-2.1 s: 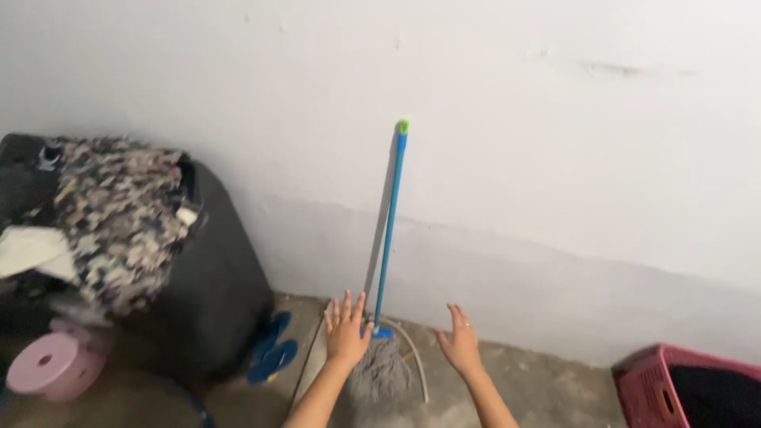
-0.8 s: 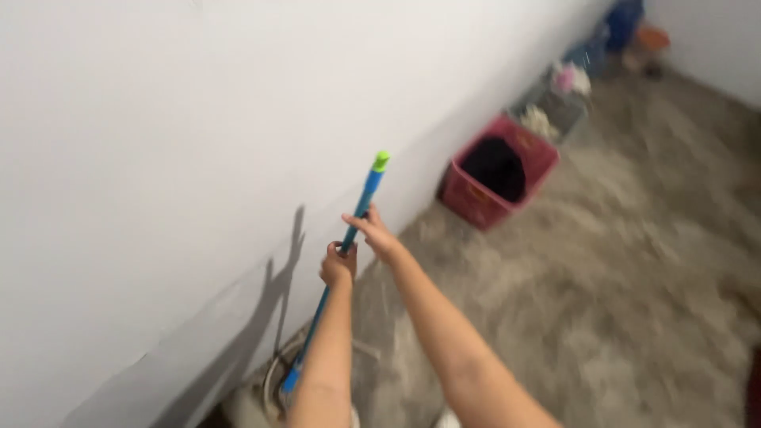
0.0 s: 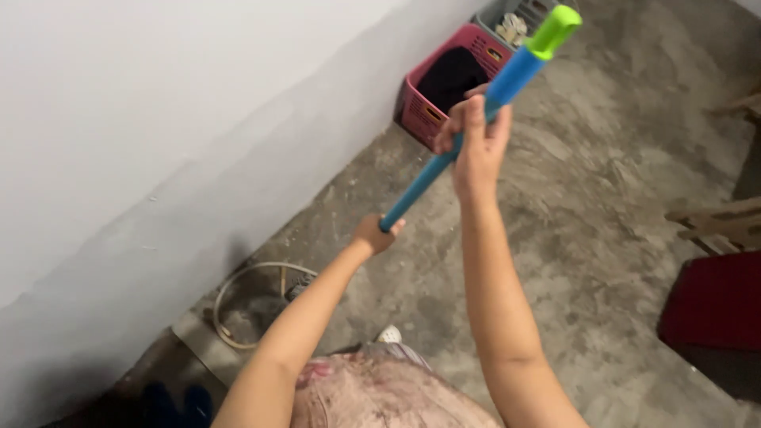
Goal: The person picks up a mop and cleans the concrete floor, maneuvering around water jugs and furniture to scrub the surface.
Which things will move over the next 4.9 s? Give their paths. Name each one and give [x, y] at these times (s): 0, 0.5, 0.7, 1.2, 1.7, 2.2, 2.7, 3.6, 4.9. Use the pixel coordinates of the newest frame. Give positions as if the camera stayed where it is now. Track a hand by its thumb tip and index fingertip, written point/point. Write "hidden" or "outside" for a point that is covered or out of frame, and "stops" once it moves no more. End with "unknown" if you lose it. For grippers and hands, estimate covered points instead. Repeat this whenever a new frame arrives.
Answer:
blue-handled string mop: [383, 228] [592, 241] [635, 217] [726, 104] [737, 82] outside outside outside outside
left hand: [403, 220]/[388, 230] [582, 243]/[556, 246] [615, 224]/[595, 229] [698, 146]/[673, 147] [684, 122]/[675, 125] [750, 51]/[742, 50] [751, 38]/[749, 35] outside outside
right hand: [478, 101]/[473, 98] outside outside outside outside outside outside outside outside

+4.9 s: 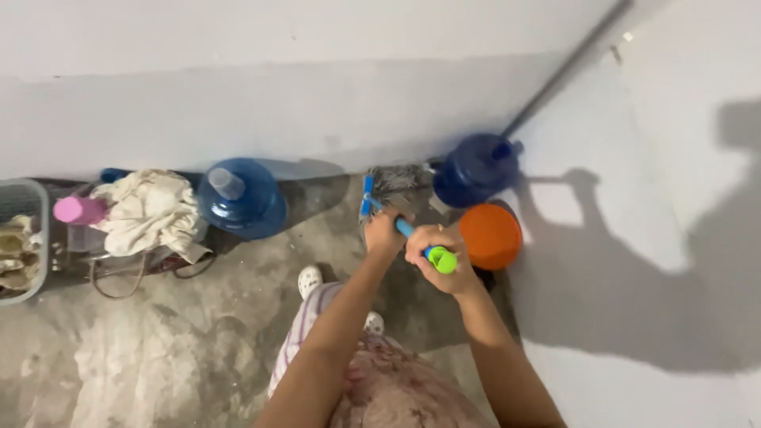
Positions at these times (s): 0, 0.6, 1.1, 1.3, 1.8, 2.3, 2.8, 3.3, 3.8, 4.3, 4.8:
blue-handled string mop: [395, 222] [336, 136] [322, 129] [348, 128] [349, 138] [371, 142] [347, 150] [369, 153] [365, 147] [350, 154] [364, 148]
left hand: [411, 216]/[402, 216] [363, 169]/[364, 163] [348, 156]/[348, 155] [374, 153]/[376, 151] [370, 160]/[369, 153] [392, 166]/[387, 163] [372, 178]/[363, 160] [391, 173]/[390, 167] [388, 168]/[388, 161] [370, 179]/[364, 176] [390, 172]/[384, 166]
right hand: [413, 260]/[419, 260] [357, 95]/[363, 112] [357, 74]/[366, 98] [380, 78]/[390, 96] [395, 77]/[400, 95] [415, 90]/[412, 107] [395, 93]/[399, 112] [404, 111]/[406, 128] [402, 104]/[405, 118] [393, 102]/[401, 124] [361, 117]/[366, 122]

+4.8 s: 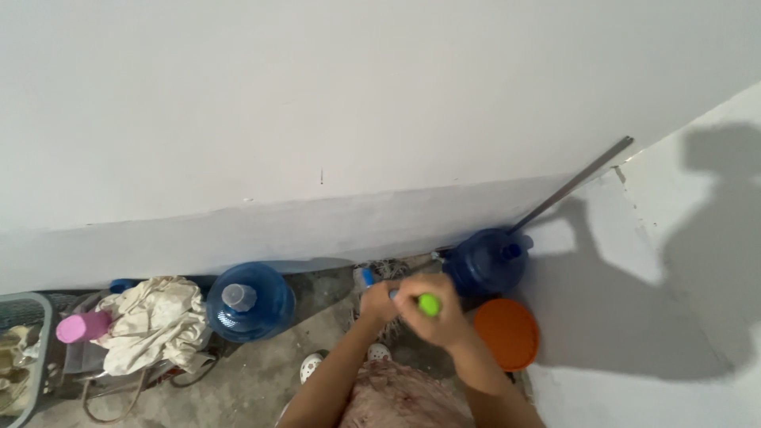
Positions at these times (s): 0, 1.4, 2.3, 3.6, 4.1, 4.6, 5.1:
blue-handled string mop: [389, 294] [424, 288] [508, 277] [520, 282] [544, 278] [529, 281] [553, 277]
left hand: [410, 302]/[403, 291] [426, 296]/[416, 295] [503, 281]/[490, 280] [507, 286]/[499, 288] [536, 285]/[529, 289] [515, 290]/[507, 287] [543, 288]/[537, 289]
right hand: [397, 298]/[401, 301] [517, 272]/[522, 287] [615, 258]/[615, 273] [627, 261]/[632, 279] [648, 259]/[646, 278] [638, 262]/[641, 283] [664, 256]/[651, 265]

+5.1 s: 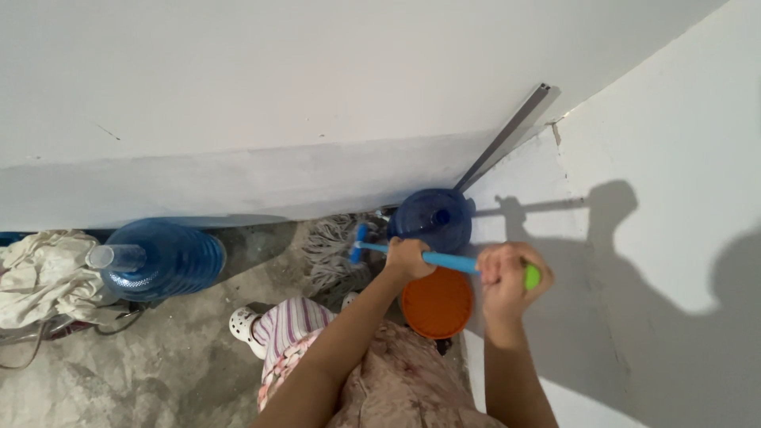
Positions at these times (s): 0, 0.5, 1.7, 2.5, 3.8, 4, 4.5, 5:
blue-handled string mop: [419, 256] [391, 259] [349, 377] [343, 390] [377, 373] [368, 389] [376, 368] [377, 407]
left hand: [432, 262]/[429, 262] [404, 259]/[397, 259] [372, 378]/[362, 380] [363, 389]/[354, 382] [403, 367]/[391, 360] [387, 380]/[381, 376] [402, 354]/[393, 350] [400, 400]/[391, 399]
right hand: [508, 248]/[492, 257] [485, 252]/[489, 277] outside outside outside outside outside outside

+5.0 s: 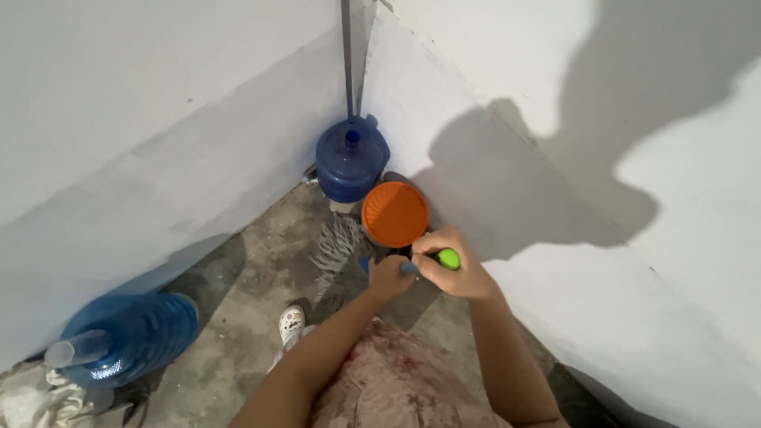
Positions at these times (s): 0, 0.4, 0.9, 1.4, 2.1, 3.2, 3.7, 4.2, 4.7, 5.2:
blue-handled string mop: [397, 269] [389, 246] [429, 267] [370, 306] [342, 306] [352, 325] [387, 309] [342, 302] [387, 273] [362, 280]
left hand: [416, 271]/[410, 277] [400, 239]/[392, 240] [434, 259]/[432, 258] [391, 288]/[384, 286] [370, 285]/[361, 288] [370, 312]/[366, 308] [408, 297]/[403, 295] [361, 291]/[353, 288] [405, 258]/[402, 263] [386, 266]/[367, 246]
right hand: [416, 257]/[420, 250] [447, 251]/[457, 265] [477, 259]/[484, 277] [446, 268]/[456, 287] [389, 321]/[396, 329] [423, 293]/[436, 314] [427, 319]/[423, 326] [430, 284]/[436, 300] [451, 278]/[453, 297] [455, 249]/[452, 266]

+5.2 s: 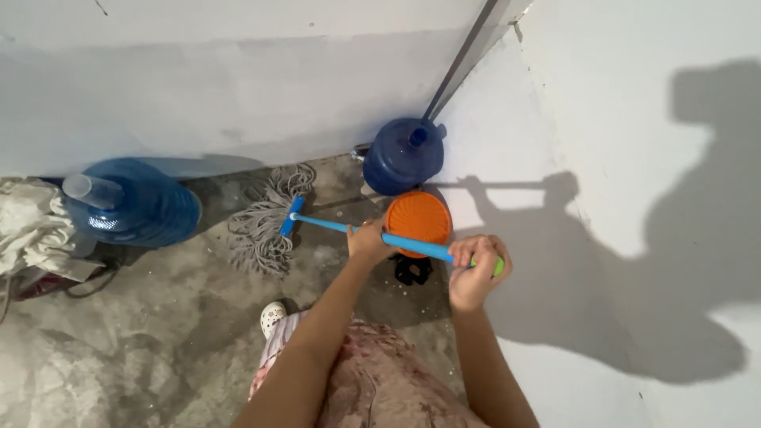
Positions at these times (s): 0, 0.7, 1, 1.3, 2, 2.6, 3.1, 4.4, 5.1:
blue-handled string mop: [379, 237] [350, 255] [260, 260] [246, 281] [236, 311] [260, 326] [226, 324] [206, 325] [264, 294]
left hand: [400, 243]/[392, 217] [372, 257]/[369, 255] [293, 262]/[287, 255] [291, 275]/[290, 270] [286, 302]/[281, 297] [312, 317]/[308, 310] [277, 313]/[275, 307] [257, 310]/[253, 305] [307, 278]/[309, 271]
right hand: [486, 241]/[475, 255] [404, 260]/[425, 263] [309, 274]/[323, 271] [271, 322]/[273, 330] [255, 354]/[257, 361] [221, 399]/[241, 398] [268, 362]/[268, 367] [255, 364]/[259, 369] [272, 320]/[278, 321]

